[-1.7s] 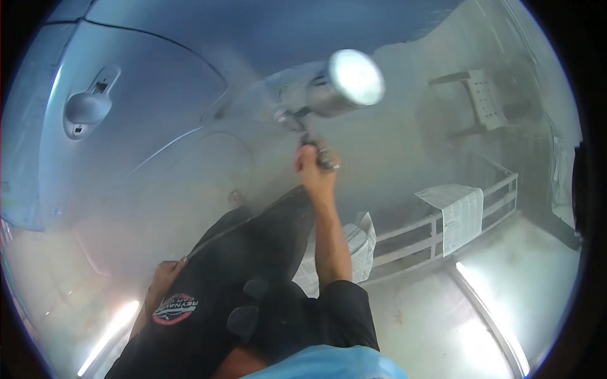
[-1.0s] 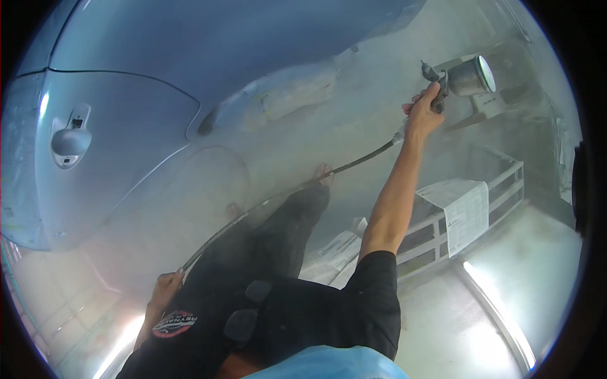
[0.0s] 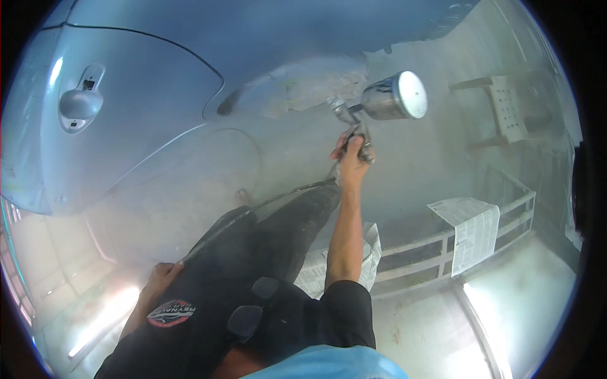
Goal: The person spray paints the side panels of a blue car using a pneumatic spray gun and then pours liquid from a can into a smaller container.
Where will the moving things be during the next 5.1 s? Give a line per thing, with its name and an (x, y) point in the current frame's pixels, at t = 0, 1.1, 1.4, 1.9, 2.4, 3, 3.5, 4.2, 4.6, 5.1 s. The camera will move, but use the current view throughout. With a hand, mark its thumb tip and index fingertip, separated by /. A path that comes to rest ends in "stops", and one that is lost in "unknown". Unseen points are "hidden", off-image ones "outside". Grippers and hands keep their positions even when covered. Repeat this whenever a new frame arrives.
metal spray gun with paint cup: (375, 107) (313, 129) (242, 146) (236, 143) (361, 102) (482, 59) (513, 65) (242, 141) (232, 181) (166, 237)
black air hose: (261, 206) (237, 200) (229, 208) (250, 209) (279, 185) (387, 142) (396, 124) (184, 217) (161, 217) (154, 224)
left hand: (182, 263)/(174, 278) (178, 260)/(175, 278) (181, 261)/(179, 280) (187, 253)/(189, 268) (182, 241)/(176, 261) (236, 212)/(225, 235) (226, 216)/(227, 233) (160, 239)/(158, 251) (145, 236)/(147, 248) (142, 235)/(143, 245)
right hand: (357, 134)/(344, 135) (291, 144)/(300, 133) (261, 149)/(259, 140) (256, 155)/(256, 145) (341, 124)/(347, 121) (465, 77)/(465, 81) (489, 70)/(490, 72) (229, 174)/(238, 172) (213, 195)/(219, 187) (155, 247)/(180, 218)

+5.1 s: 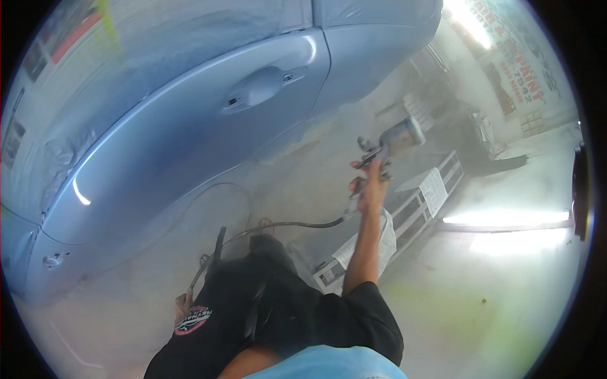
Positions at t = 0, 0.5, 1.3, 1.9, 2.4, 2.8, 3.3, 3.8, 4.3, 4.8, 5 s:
metal spray gun with paint cup: (386, 150) (342, 69) (198, 66) (26, 276) (44, 224) (229, 71) (385, 33) (70, 158) (44, 269) (193, 137) (298, 94)
black air hose: (270, 226) (224, 256) (207, 290) (114, 344) (138, 338) (179, 312) (202, 277) (151, 312) (126, 313) (182, 294) (203, 284)
left hand: (189, 288)/(189, 304) (167, 295)/(168, 307) (170, 314)/(174, 321) (119, 362)/(124, 373) (141, 355)/(149, 363) (154, 336)/(159, 346) (154, 326)/(161, 334) (148, 329)/(154, 335) (148, 332)/(154, 342) (161, 324)/(164, 335) (166, 319)/(168, 329)
right hand: (380, 158)/(369, 156) (355, 99)/(323, 112) (188, 81)/(218, 104) (21, 281)/(34, 278) (44, 237)/(69, 232) (214, 84)/(238, 112) (358, 34)/(355, 54) (66, 175)/(101, 177) (45, 282)/(58, 272) (192, 166)/(206, 175) (289, 122)/(291, 131)

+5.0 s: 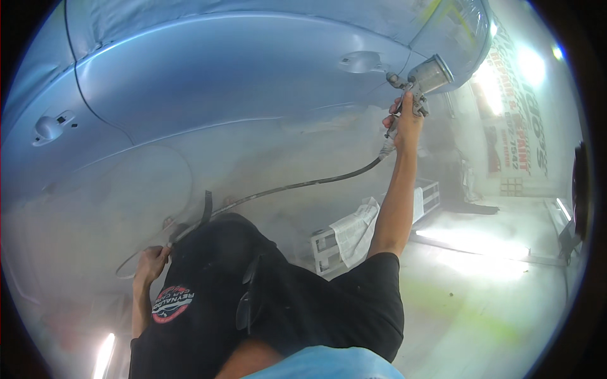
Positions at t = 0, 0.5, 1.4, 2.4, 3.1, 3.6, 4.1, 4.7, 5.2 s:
metal spray gun with paint cup: (419, 82) (446, 107) (216, 78) (396, 99) (428, 121) (360, 109) (198, 96) (243, 109) (364, 111)
black air hose: (280, 189) (305, 176) (162, 204) (269, 183) (299, 175) (229, 190) (157, 209) (185, 200) (276, 167)
left hand: (170, 244)/(164, 260) (178, 237)/(171, 255) (137, 243)/(136, 260) (175, 238)/(167, 254) (188, 233)/(181, 248) (160, 242)/(158, 260) (140, 253)/(143, 269) (154, 259)/(156, 275) (202, 233)/(198, 248)
right hand: (409, 92)/(399, 99) (433, 101)/(424, 108) (187, 120)/(197, 126) (384, 109)/(375, 113) (413, 115)/(406, 119) (333, 122)/(330, 123) (178, 133)/(186, 133) (220, 142)/(221, 148) (355, 124)/(346, 125)

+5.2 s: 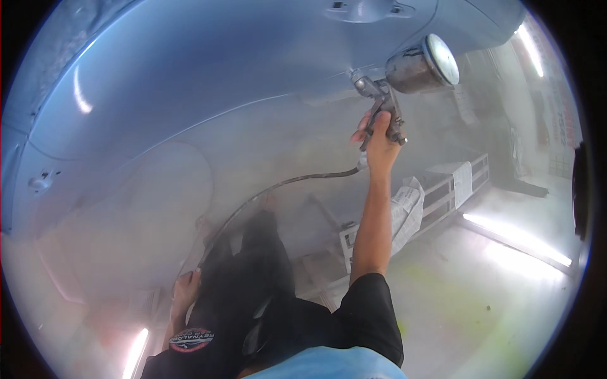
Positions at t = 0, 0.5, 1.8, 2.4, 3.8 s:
metal spray gun with paint cup: (400, 82) (470, 94) (119, 176) (277, 120) (340, 128)
black air hose: (266, 190) (323, 177) (152, 261) (201, 223) (216, 212)
left hand: (197, 270)/(198, 282) (217, 263)/(215, 278) (174, 304)/(185, 316) (183, 292)/(189, 306) (184, 286)/(188, 297)
right hand: (385, 109)/(371, 109) (457, 97)/(445, 101) (123, 211)/(130, 202) (264, 158)/(254, 155) (306, 146)/(306, 146)

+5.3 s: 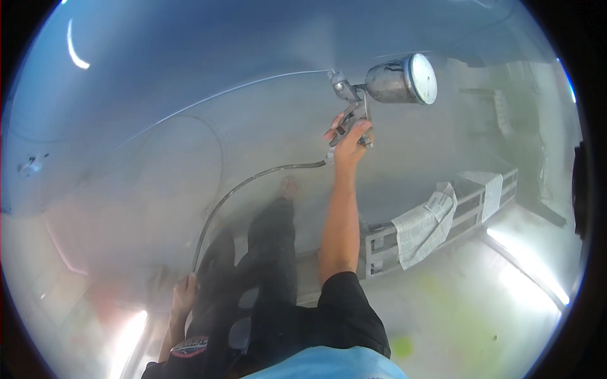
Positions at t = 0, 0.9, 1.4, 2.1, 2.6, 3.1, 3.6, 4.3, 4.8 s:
metal spray gun with paint cup: (381, 90) (450, 118) (254, 133) (256, 118) (415, 99) (463, 126) (327, 124) (138, 166) (282, 115)
black air hose: (247, 182) (284, 183) (172, 226) (179, 218) (276, 173) (313, 172) (200, 199) (143, 235) (198, 200)
left hand: (192, 273)/(196, 288) (197, 267)/(199, 281) (168, 295)/(177, 306) (170, 293)/(179, 305) (198, 265)/(199, 280) (210, 266)/(209, 279) (157, 274)/(157, 282) (129, 271)/(133, 282) (155, 258)/(155, 271)
right hand: (369, 121)/(343, 114) (421, 126)/(411, 127) (218, 162)/(231, 154) (246, 158)/(236, 153) (410, 121)/(386, 115) (449, 125)/(435, 124) (302, 148)/(292, 141) (143, 194)/(151, 188) (260, 142)/(260, 142)

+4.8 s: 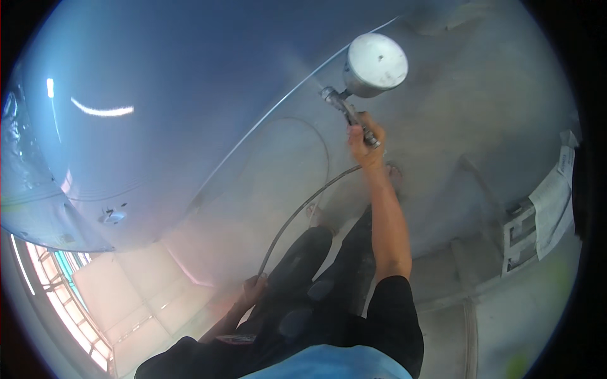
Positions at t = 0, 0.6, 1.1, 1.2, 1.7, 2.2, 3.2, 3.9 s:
metal spray gun with paint cup: (363, 83) hidden (420, 84) (388, 106) (265, 174) (304, 134) (506, 66) (321, 148)
black air hose: (299, 209) (399, 157) (325, 195) (306, 203) (259, 236) (276, 225) (368, 158) (291, 212)
left hand: (264, 275)/(265, 287) (287, 270)/(286, 281) (275, 275)/(275, 283) (270, 277)/(269, 283) (256, 284)/(258, 289) (260, 281)/(261, 283) (287, 266)/(281, 270) (271, 274)/(266, 275)
right hand: (348, 125)/(351, 125) (518, 41)/(503, 44) (394, 109)/(407, 102) (364, 128)/(376, 119) (267, 190)/(277, 181) (297, 172)/(306, 159) (491, 80)/(477, 78) (319, 167)/(329, 151)

